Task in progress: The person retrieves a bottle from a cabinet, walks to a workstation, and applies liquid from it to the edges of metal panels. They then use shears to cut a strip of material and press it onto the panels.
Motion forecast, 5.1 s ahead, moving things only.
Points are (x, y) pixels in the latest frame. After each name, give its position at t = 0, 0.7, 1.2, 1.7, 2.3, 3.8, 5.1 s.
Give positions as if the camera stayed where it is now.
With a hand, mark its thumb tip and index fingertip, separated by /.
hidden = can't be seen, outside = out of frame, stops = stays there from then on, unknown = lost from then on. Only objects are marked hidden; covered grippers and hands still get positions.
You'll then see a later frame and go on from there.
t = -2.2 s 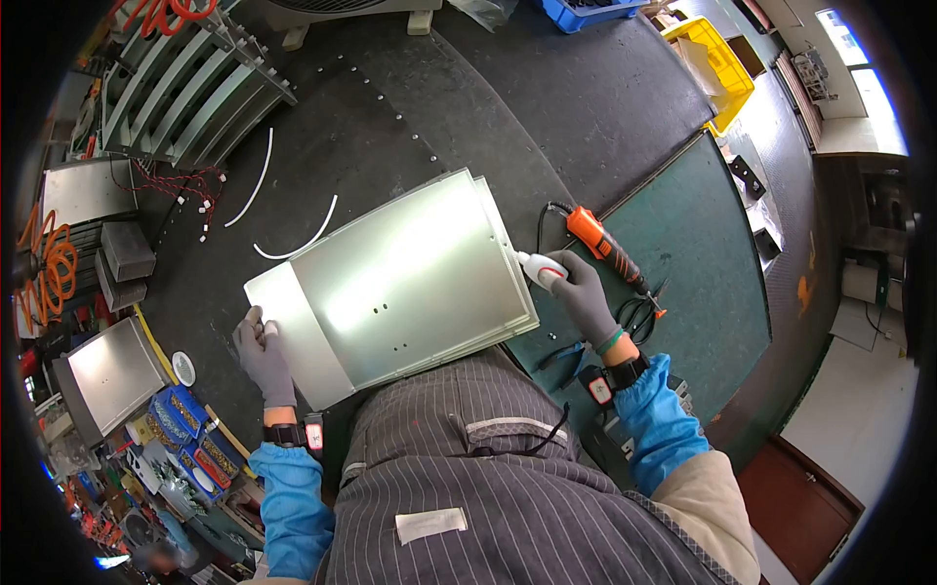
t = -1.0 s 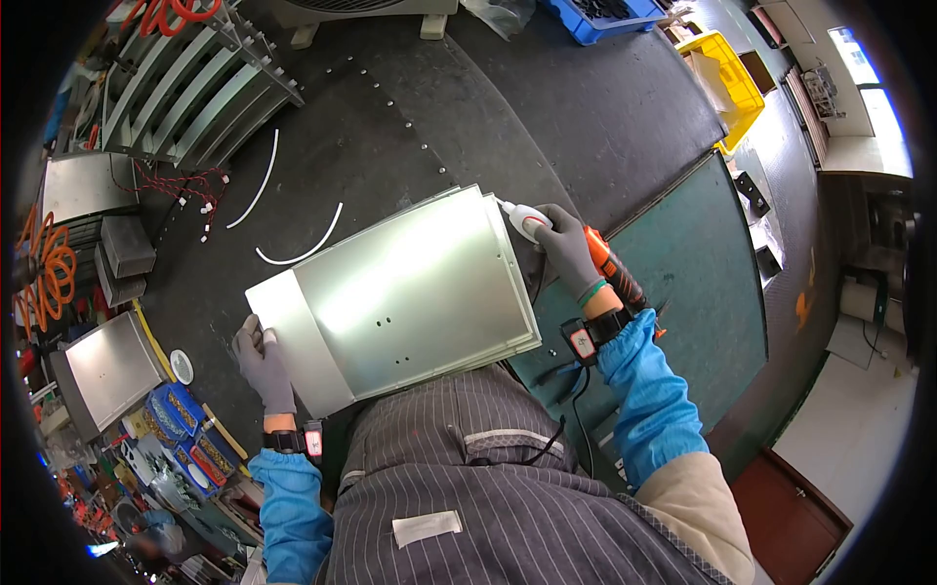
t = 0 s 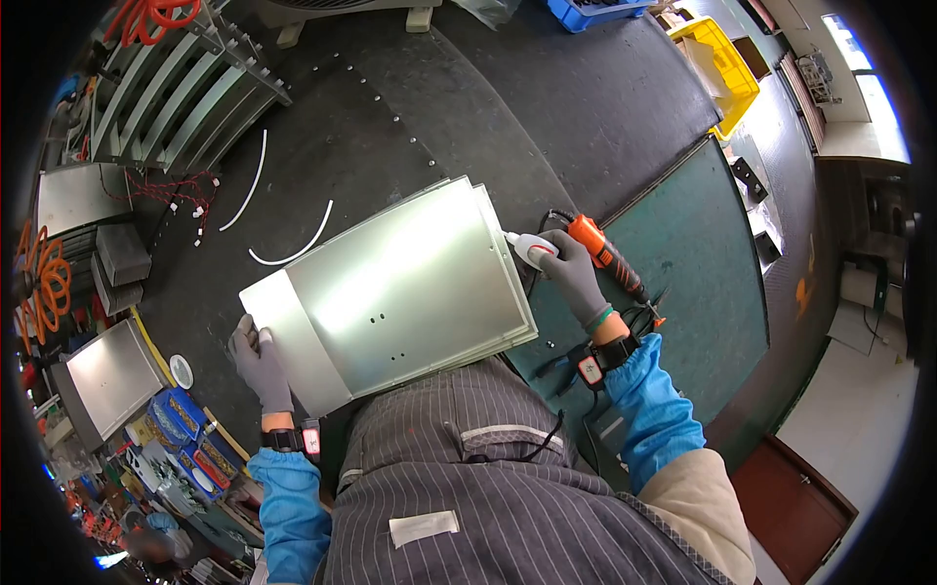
small white glue bottle with red label: (534, 250) (549, 289) (557, 310) (566, 330) (571, 340) (564, 328) (549, 289)
right hand: (540, 257)/(533, 247) (556, 296)/(547, 284) (561, 316)/(557, 306) (569, 336)/(564, 326) (572, 347)/(570, 338) (565, 332)/(563, 323) (556, 294)/(550, 286)

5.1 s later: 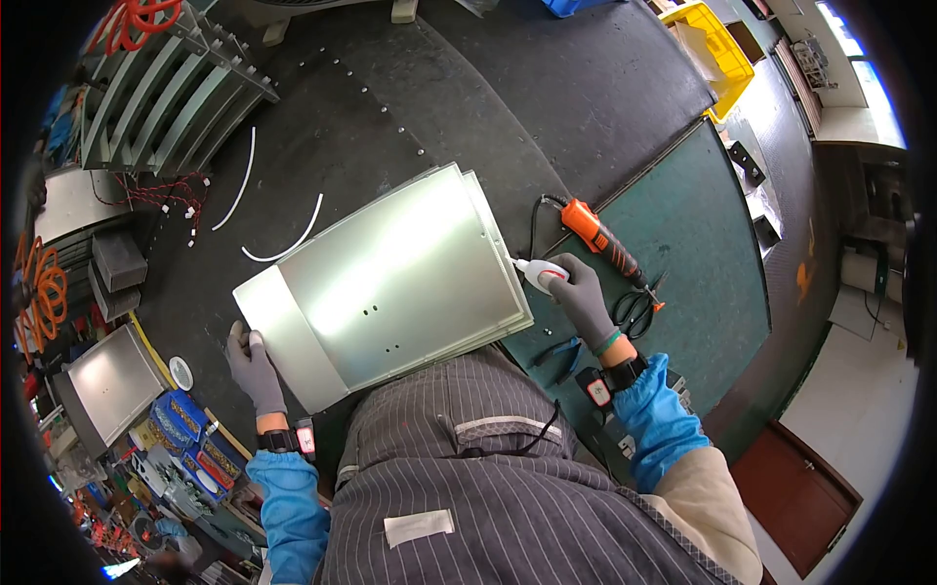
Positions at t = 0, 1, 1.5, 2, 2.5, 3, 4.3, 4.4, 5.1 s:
small white glue bottle with red label: (543, 275) (565, 141) stops
silver metal panel with bent end: (379, 288) (380, 292) (375, 299) (151, 415) (95, 426) (96, 394) (103, 403) stops
left hand: (252, 335)/(239, 323) (278, 339)/(267, 338) (259, 365)/(270, 350) (106, 465)/(115, 455) (65, 440)/(67, 438) (64, 398)/(66, 399) (69, 406)/(62, 404) (72, 404)/(63, 403) (267, 358)/(262, 342)
right hand: (550, 280)/(544, 272) (570, 154)/(577, 136) (630, 221)/(629, 210) (522, 286)/(518, 274) (425, 395)/(428, 371) (416, 419)/(420, 401) (414, 399)/(413, 390) (388, 408)/(389, 397) (474, 423)/(471, 409)

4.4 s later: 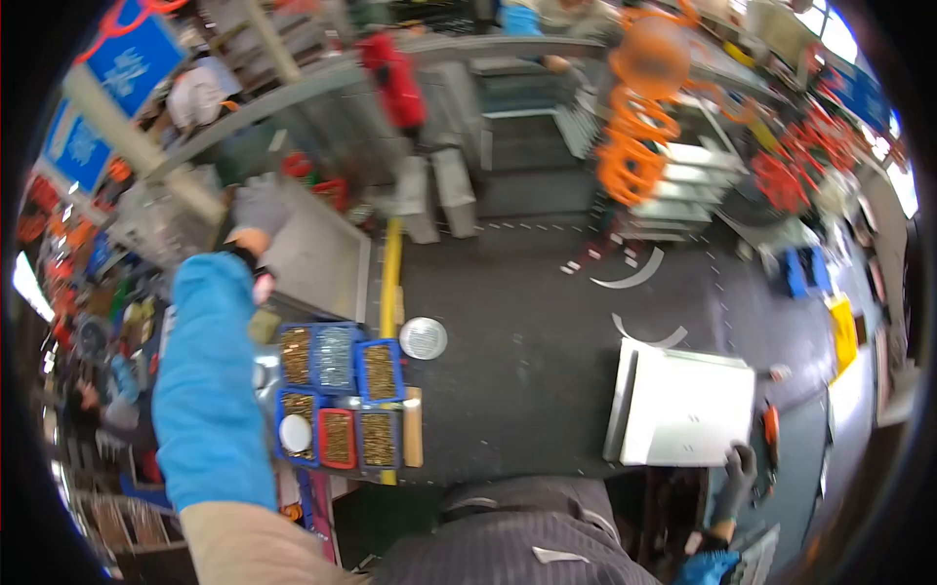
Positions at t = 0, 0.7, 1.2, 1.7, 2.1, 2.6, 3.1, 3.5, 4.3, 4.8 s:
silver metal panel with bent end: (691, 411) (691, 408) (693, 412) (674, 387) (379, 306) (308, 253) (313, 241) (311, 241) (323, 238) (324, 236)
left hand: (284, 200)/(273, 181) (627, 400)/(615, 387) (651, 421)/(648, 414) (606, 398)/(596, 388) (268, 282)/(272, 281) (261, 210)/(254, 214) (278, 197)/(274, 198) (278, 198)/(272, 199) stops
right hand: (733, 454)/(733, 449) (756, 475)/(755, 469) (789, 483)/(791, 476) (781, 477)/(781, 470) (757, 455)/(757, 447) (745, 466)/(745, 459) (740, 466)/(741, 459) (733, 462)/(733, 455) (728, 464)/(728, 456) (726, 451)/(724, 443)

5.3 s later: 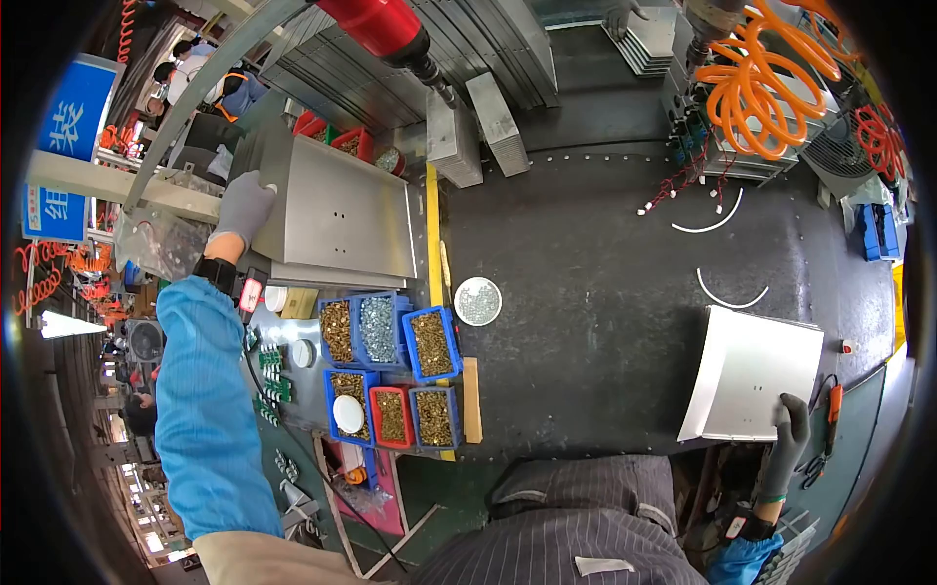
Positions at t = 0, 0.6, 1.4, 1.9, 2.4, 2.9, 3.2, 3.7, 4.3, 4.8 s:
silver metal panel with bent end: (757, 377) (757, 377) (757, 377) (757, 377) (757, 377) (757, 377) (757, 377) (757, 377) (771, 378) (778, 388)
left hand: (272, 185)/(259, 184) (276, 187)/(264, 187) (275, 184)/(264, 168) (270, 192)/(254, 175) (266, 196)/(243, 176) (299, 218)/(278, 195) (554, 411)/(560, 382) (610, 451)/(616, 441) (697, 411)/(689, 390) (676, 395)/(666, 395)
right hand: (783, 412)/(783, 402) (712, 341)/(709, 333) (695, 341)/(691, 333) (693, 343)/(690, 334) (700, 352)/(697, 341) (707, 418)/(707, 406) (662, 467)/(665, 454) (706, 477)/(708, 465) (807, 411)/(814, 395) (811, 399)/(812, 389)

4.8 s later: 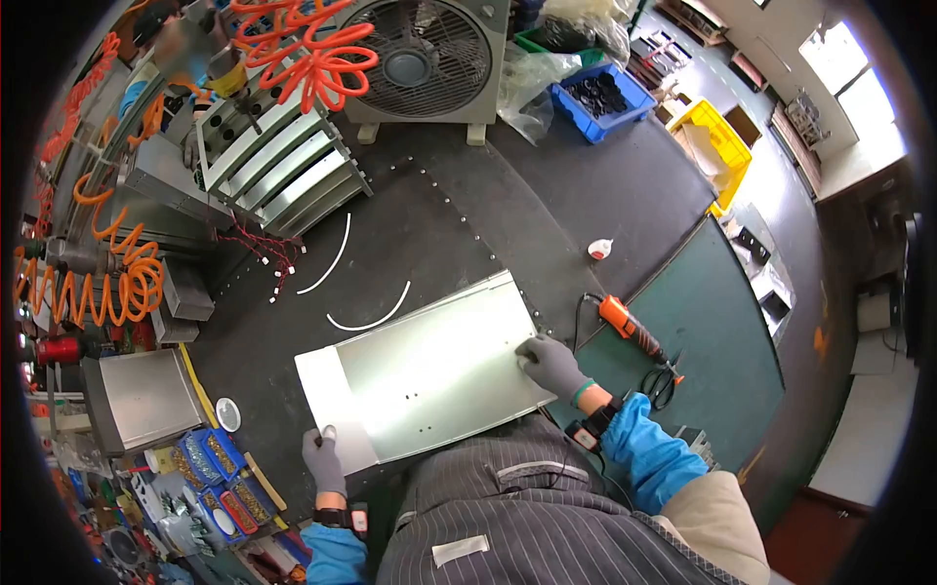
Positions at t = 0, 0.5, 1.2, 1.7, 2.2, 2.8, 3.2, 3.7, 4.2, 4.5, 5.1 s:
silver metal panel with bent end: (417, 383) (419, 384) (441, 383) stops
thin white plastic strip: (335, 260) (335, 260) (335, 260) (352, 247) (435, 322) (406, 336) (388, 344) (368, 354) (353, 315) (370, 329) (415, 360)
left hand: (331, 430)/(327, 432) (336, 435)/(338, 427) (341, 261)/(334, 257) (353, 256)/(350, 252) (413, 338)/(415, 328) (365, 374)/(373, 365) (360, 374)/(372, 367) (314, 344)/(327, 343) (285, 361)/(293, 354) (416, 359)/(419, 345) (361, 349)/(370, 350)
right hand: (527, 352)/(527, 340) (519, 276)/(516, 272) (473, 309)/(469, 303) (464, 321)/(455, 313) (431, 295)/(420, 282) (370, 384)/(376, 394) (374, 391)/(377, 392) (414, 379)/(410, 386) (550, 333)/(537, 338) (447, 367)/(448, 344) (477, 387)/(475, 393)

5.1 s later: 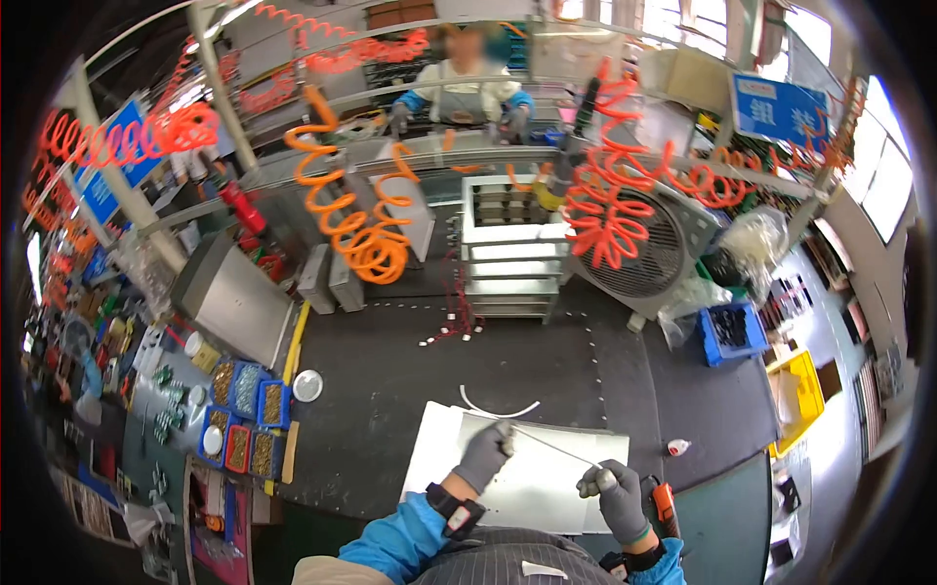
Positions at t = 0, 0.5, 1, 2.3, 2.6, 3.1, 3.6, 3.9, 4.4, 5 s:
thin white plastic strip: (555, 448) (632, 447) (643, 449) (640, 439) (641, 442) (635, 466) (631, 476) (636, 474) (632, 464) (632, 464)
thin white plastic strip: (495, 415) (495, 415) (495, 415) (495, 415) (495, 415) (495, 415) (495, 415) (495, 415) (495, 415) (563, 381)
left hand: (507, 423)/(511, 427) (616, 430)/(616, 434) (625, 441)/(635, 431) (625, 442)/(634, 438) (625, 442)/(633, 438) (622, 442)/(632, 438) (622, 442)/(631, 436) (621, 441)/(630, 435) (517, 374)/(519, 368) (560, 392)/(555, 389)
right hand: (605, 473)/(588, 482) (655, 473)/(662, 452) (636, 459)/(638, 451) (631, 454)/(632, 444) (624, 457)/(632, 447) (618, 496)/(626, 488) (608, 530)/(617, 524) (605, 544)/(610, 542) (631, 485)/(631, 480) (604, 472)/(609, 462)

